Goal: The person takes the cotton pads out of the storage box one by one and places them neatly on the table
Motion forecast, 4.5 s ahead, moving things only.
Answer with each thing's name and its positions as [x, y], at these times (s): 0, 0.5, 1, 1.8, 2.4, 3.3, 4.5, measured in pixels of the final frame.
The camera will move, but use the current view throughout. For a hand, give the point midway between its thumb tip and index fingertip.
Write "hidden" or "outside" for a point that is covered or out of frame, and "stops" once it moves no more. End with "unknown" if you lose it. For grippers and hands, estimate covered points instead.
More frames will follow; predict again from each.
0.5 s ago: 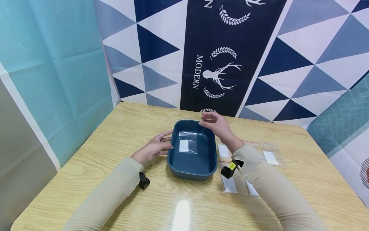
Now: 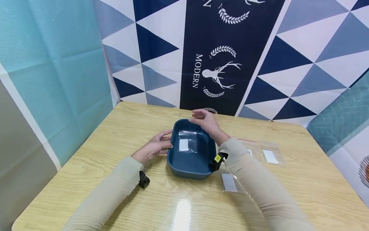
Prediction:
white cotton pad in clear zip bag: [187, 142] [187, 142] [187, 142] [186, 142] [186, 140] [187, 132] [206, 136]
right hand: [197, 116] [191, 122] [189, 135] [192, 145] [192, 140] [193, 132] [212, 136]

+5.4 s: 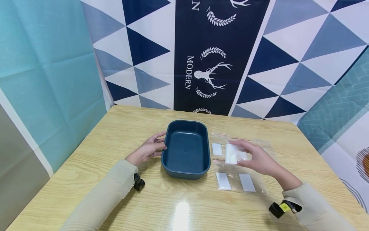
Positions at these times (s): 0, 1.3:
white cotton pad in clear zip bag: [233, 153] [274, 179]
right hand: [239, 153] [278, 179]

